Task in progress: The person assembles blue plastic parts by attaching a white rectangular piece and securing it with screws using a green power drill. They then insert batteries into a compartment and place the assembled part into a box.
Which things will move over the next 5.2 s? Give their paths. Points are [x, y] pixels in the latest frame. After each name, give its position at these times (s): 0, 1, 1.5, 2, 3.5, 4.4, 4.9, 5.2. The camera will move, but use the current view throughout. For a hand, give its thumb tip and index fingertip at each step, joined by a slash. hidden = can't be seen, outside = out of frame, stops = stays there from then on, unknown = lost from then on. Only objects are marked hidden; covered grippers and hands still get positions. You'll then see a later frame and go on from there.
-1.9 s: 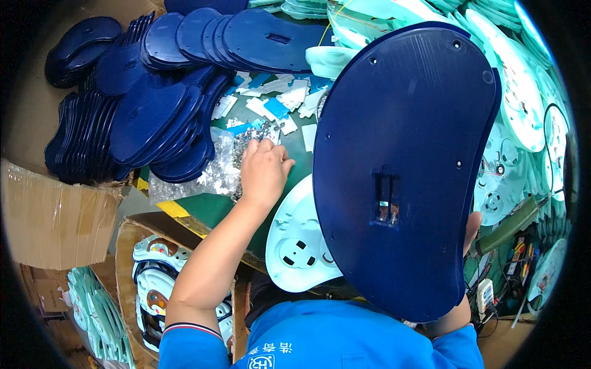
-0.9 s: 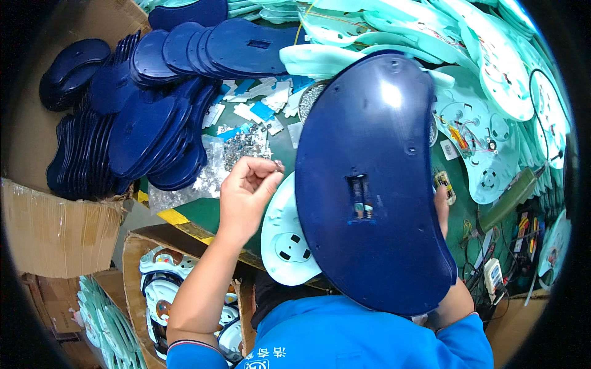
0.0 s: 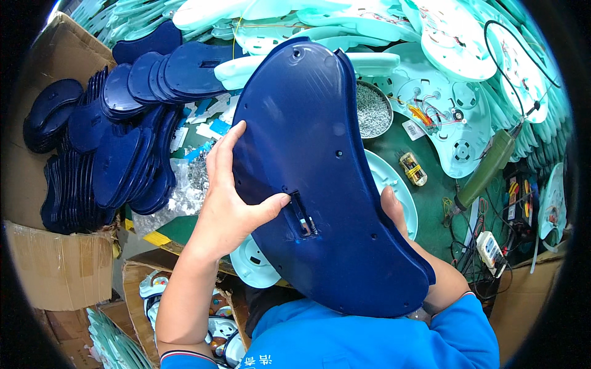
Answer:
dark blue kidney-shaped plastic panel: [312, 184] [316, 164] [296, 167] [296, 167] [296, 167] [301, 172] [324, 203] [325, 199]
yellow-banded battery pack: [413, 169] [413, 160] [310, 153] [297, 156] [294, 156] [370, 154] [405, 153] [405, 153]
left hand: [285, 202]/[237, 124] [298, 232]/[320, 184] [328, 250]/[332, 232] [311, 252]/[330, 249] [337, 268]/[353, 271] [221, 201]/[200, 192] [248, 210]/[222, 208] [278, 172]/[250, 166]
right hand: [384, 179]/[317, 186] [409, 174]/[415, 152] [318, 163]/[305, 141] [303, 165]/[291, 149] [297, 168]/[287, 147] [369, 145]/[381, 125] [386, 181]/[405, 167] [360, 155]/[388, 149]

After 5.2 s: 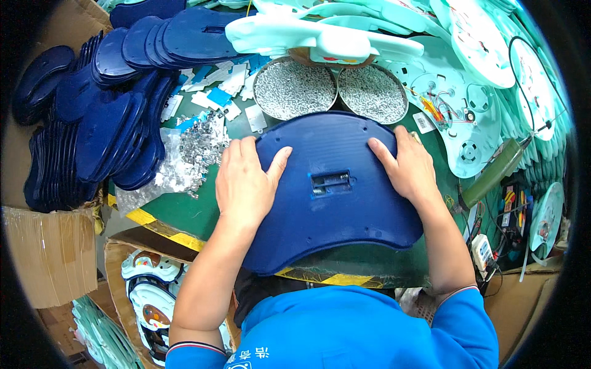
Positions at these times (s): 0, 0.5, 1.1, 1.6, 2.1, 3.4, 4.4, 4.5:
white rectangular battery cover: [256, 117] [256, 117] [279, 144] [335, 188] [334, 183] [336, 188] stops
green electric screwdriver: [493, 173] [493, 173] [493, 173] [493, 173] [493, 173] [495, 201] [463, 260] [461, 256]
left hand: [283, 149]/[252, 141] [269, 138]/[266, 131] [258, 143]/[258, 141] [326, 209]/[325, 169] [343, 216]/[348, 202] [353, 212]/[361, 203] [348, 238]/[353, 233] [346, 238]/[353, 232]
right hand: [371, 141]/[398, 139] [371, 146]/[389, 130] [345, 182]/[347, 164] [344, 186]/[341, 174] [354, 214]/[352, 183] [524, 256]/[478, 132] [453, 298]/[399, 207] [458, 292]/[400, 199]

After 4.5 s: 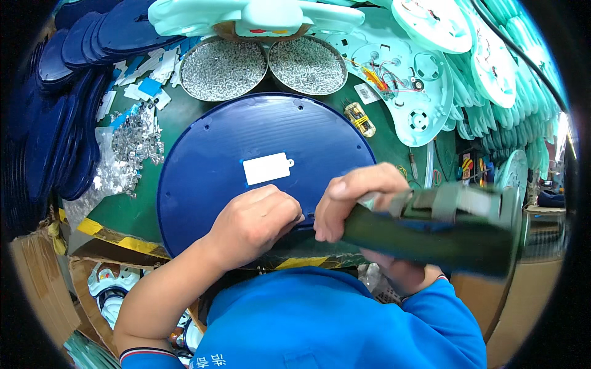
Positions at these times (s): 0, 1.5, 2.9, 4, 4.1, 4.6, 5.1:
green electric screwdriver: [425, 232] [394, 176] [436, 91] [430, 119] [449, 123] [462, 123] [483, 191]
left hand: [291, 221]/[296, 213] [255, 205]/[256, 187] [288, 144]/[289, 137] [297, 173]/[293, 165] [316, 168]/[312, 159] [343, 159]/[348, 147] [364, 204]/[381, 189]
right hand: [428, 277]/[340, 172] [452, 280]/[264, 106] [495, 132]/[390, 28] [479, 162]/[363, 72] [496, 167]/[402, 69] [480, 149]/[395, 93] [513, 228]/[468, 143]

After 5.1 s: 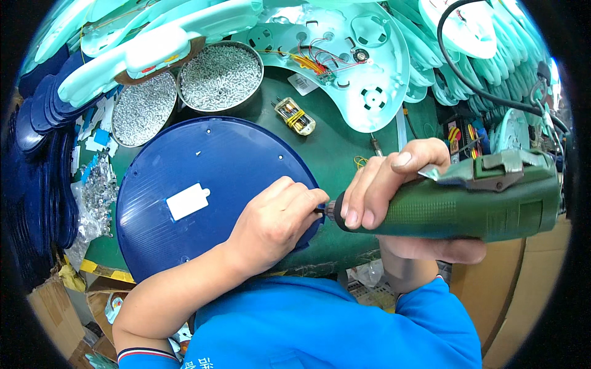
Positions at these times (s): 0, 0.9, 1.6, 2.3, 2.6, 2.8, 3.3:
green electric screwdriver: [448, 203] [298, 95] [132, 81] [69, 116] [89, 111] [102, 131] [70, 128]
small silver screw: [198, 153] [198, 153] [161, 161] hidden hidden hidden hidden
left hand: [310, 216]/[321, 199] [203, 168]/[195, 158] [178, 169]/[165, 164] [147, 118]/[143, 116] [144, 120]/[138, 117] [142, 123]/[138, 120] [140, 159]/[136, 152]
right hand: [503, 249]/[406, 133] [275, 150]/[230, 61] [103, 133]/[135, 56] [41, 171]/[89, 95] [58, 160]/[98, 103] [63, 164]/[99, 112] [48, 176]/[89, 102]

